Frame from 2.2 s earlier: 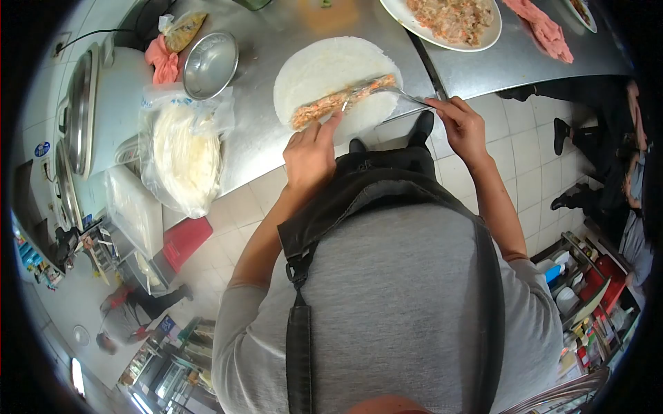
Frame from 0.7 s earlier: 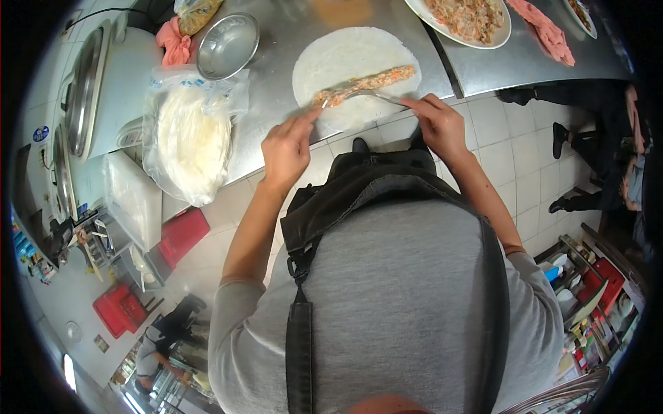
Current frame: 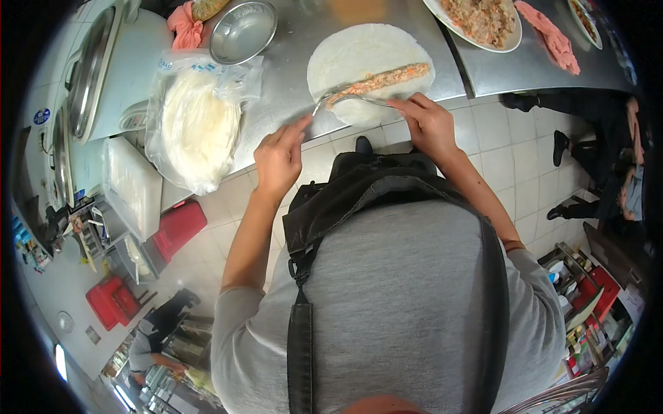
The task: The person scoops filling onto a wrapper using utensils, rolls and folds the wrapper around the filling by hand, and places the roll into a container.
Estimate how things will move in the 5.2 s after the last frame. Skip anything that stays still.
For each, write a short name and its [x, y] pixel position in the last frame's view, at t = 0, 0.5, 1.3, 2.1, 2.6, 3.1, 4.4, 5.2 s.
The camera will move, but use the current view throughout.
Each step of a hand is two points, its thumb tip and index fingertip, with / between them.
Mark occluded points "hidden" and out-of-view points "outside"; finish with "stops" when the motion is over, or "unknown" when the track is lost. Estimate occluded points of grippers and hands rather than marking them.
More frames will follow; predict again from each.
metal fork: [377, 101] [384, 111] [376, 105] [386, 103] [378, 105] [416, 95] [439, 98] [420, 96]
metal spoon: [317, 107] [305, 122] [311, 114] [332, 103] [321, 110] [361, 90] [391, 68] [344, 90]
left hand: [297, 135]/[308, 118] [280, 154]/[293, 136] [290, 146]/[299, 128] [309, 131]/[322, 111] [301, 141]/[311, 123] [339, 117]/[353, 97] [371, 97]/[383, 80] [327, 116]/[340, 99]
right hand: [405, 114]/[391, 103] [417, 125]/[403, 112] [408, 119]/[391, 107] [416, 116]/[404, 104] [408, 118]/[394, 107] [444, 112]/[434, 97] [465, 112]/[457, 98] [441, 111]/[431, 97]

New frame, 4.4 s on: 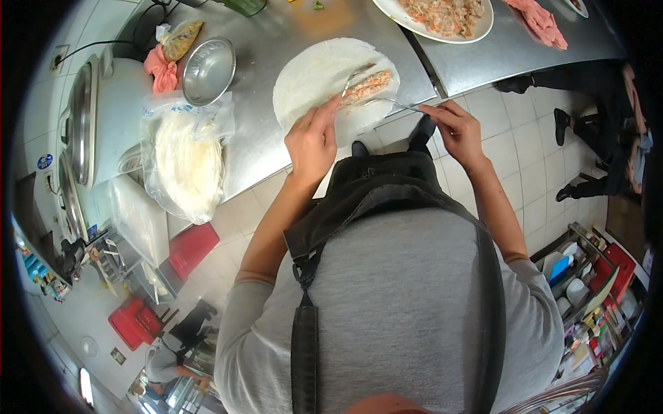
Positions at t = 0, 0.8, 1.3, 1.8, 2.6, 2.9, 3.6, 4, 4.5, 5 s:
metal fork: [406, 106] [385, 108] [349, 120] [447, 43] [454, 35] stops
metal spoon: [347, 86] [305, 118] [291, 137] [333, 35] [363, 13] stops
left hand: [332, 119]/[340, 100] [294, 145]/[301, 127] [275, 163]/[281, 147] [310, 70]/[319, 51] [315, 101]/[314, 90] [332, 153]/[323, 128] [299, 115]/[297, 109] [287, 96]/[284, 82] [333, 113]/[320, 93] [345, 106]/[337, 85]
right hand: [437, 116]/[425, 103] [410, 119]/[395, 108] [381, 129]/[362, 121] [470, 68]/[467, 58] [403, 111]/[390, 96] [365, 122]/[358, 120] [357, 96]/[357, 87] [349, 67]/[347, 57] [318, 64]/[301, 63] [321, 57]/[300, 58]

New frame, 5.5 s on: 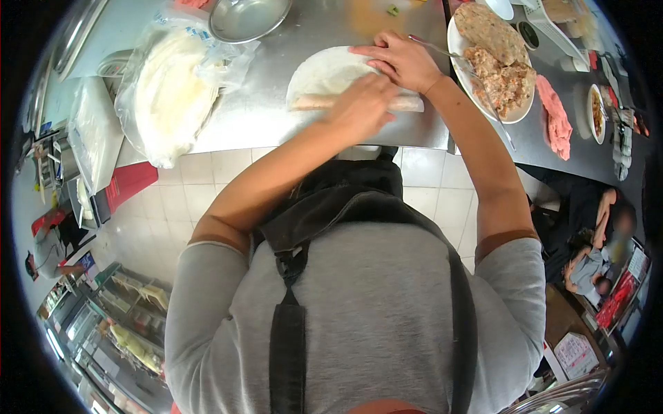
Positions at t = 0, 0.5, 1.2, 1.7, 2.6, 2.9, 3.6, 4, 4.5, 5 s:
round white spring roll wrapper with filling: [348, 91] [355, 95] [350, 97] [356, 99] [351, 102] [349, 106] [354, 110] [347, 108] [340, 104] [348, 107]
left hand: [389, 116]/[393, 97] [328, 121]/[332, 98] [333, 117]/[346, 95] [360, 122]/[365, 104] [351, 125]/[354, 102] [321, 123]/[324, 103] [349, 125]/[355, 106] [360, 123]/[366, 105] [376, 129]/[380, 113] [323, 122]/[324, 104]
right hand: [371, 63]/[352, 51] [345, 69]/[323, 64] [345, 70]/[325, 63] [352, 79]/[327, 62] [349, 80]/[323, 58] [335, 92]/[310, 77] [342, 86]/[310, 77] [346, 88]/[309, 78] unknown

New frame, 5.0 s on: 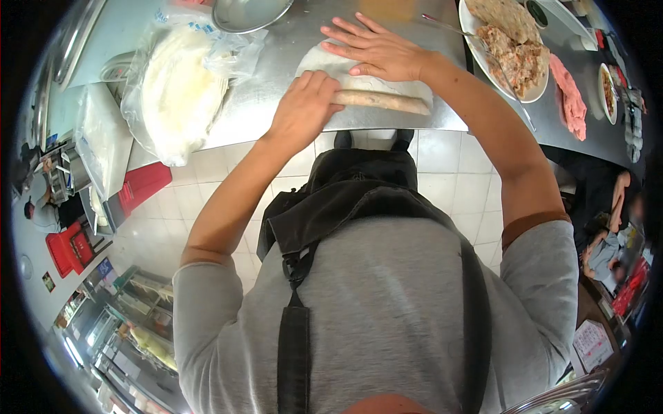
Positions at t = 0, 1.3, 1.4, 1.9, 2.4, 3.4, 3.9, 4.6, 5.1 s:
round white spring roll wrapper with filling: [365, 91] [365, 78] [361, 81] [365, 79] [367, 74] [361, 83] [347, 91] stops
left hand: [340, 108]/[340, 89] [341, 89]/[355, 54] [348, 99]/[360, 62] [347, 93]/[352, 44] [355, 90]/[356, 32] [335, 106]/[338, 52] outside outside [304, 87]/[325, 83]
right hand: [349, 73]/[320, 48] [373, 89]/[368, 77] [368, 99]/[361, 85] [379, 95]/[362, 82] [377, 91]/[371, 76] [369, 109]/[361, 81] [361, 118]/[352, 91] stops

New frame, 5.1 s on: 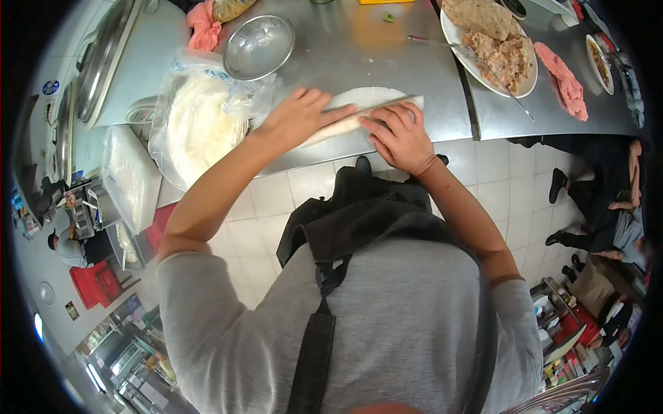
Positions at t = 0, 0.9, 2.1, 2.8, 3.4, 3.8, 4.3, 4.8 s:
round white spring roll wrapper with filling: [356, 118] [357, 118] [359, 119] [363, 115] [357, 119] [360, 118] [357, 112] [354, 97]
left hand: [316, 119]/[335, 114] [294, 122]/[333, 118] [351, 103]/[394, 98] [364, 84]/[406, 77] [316, 107]/[360, 101] [271, 139]/[305, 125] [344, 127]/[339, 91] [350, 107]/[347, 68]
right hand: [373, 139]/[362, 120] [372, 141]/[363, 120] [371, 142]/[363, 120] [370, 142]/[363, 121] [372, 141]/[364, 121] [376, 136]/[367, 119] [371, 116]/[366, 107] [360, 80]/[361, 76]

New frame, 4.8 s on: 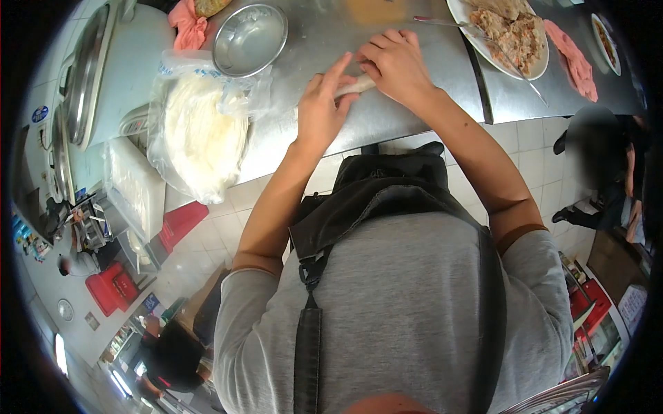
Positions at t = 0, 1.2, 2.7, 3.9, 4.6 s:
round white spring roll wrapper with filling: [358, 85] [377, 68] [432, 190] [363, 112] [368, 109]
left hand: [354, 96]/[349, 55] [373, 103]/[357, 82] [399, 169]/[413, 102] [369, 167]/[364, 124] [353, 153]/[364, 129]
right hand: [363, 66]/[364, 62] [379, 85]/[381, 8] [391, 258]/[422, 205] [325, 141]/[330, 126] [328, 134]/[334, 119]

